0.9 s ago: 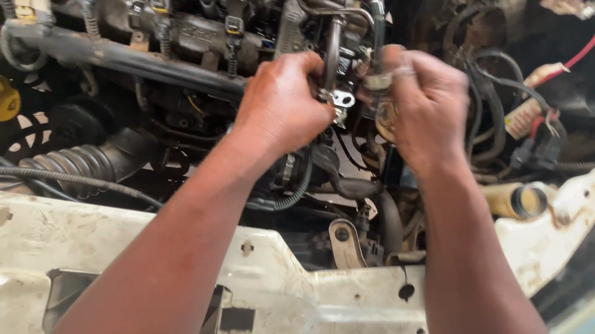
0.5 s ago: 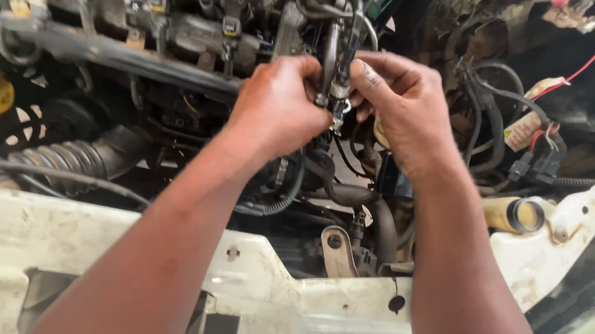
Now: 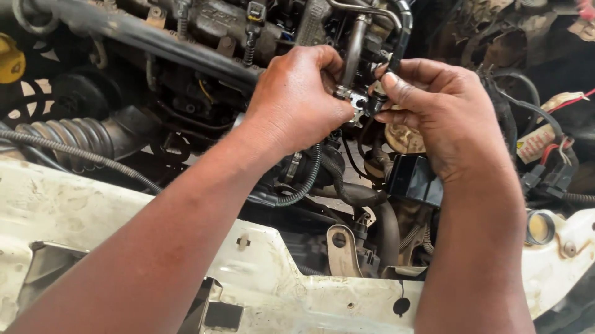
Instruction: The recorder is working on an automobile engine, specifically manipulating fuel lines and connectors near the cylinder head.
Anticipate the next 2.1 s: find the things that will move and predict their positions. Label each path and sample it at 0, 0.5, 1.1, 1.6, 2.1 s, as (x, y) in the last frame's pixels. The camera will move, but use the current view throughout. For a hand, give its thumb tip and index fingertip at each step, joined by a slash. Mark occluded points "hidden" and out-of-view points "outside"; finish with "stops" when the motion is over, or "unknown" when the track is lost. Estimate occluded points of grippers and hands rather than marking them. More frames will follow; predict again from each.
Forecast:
black fuel hose with end connector: (398, 51) (398, 44) (390, 41) (394, 34) (388, 36)
left hand: (345, 106)/(339, 82) (344, 99)/(341, 75) (343, 89)/(340, 61) (336, 91)/(335, 59) (336, 81)/(333, 52)
right hand: (386, 75)/(379, 70) (382, 75)/(376, 73) (372, 78)/(370, 69) (373, 78)/(374, 61) (374, 84)/(376, 68)

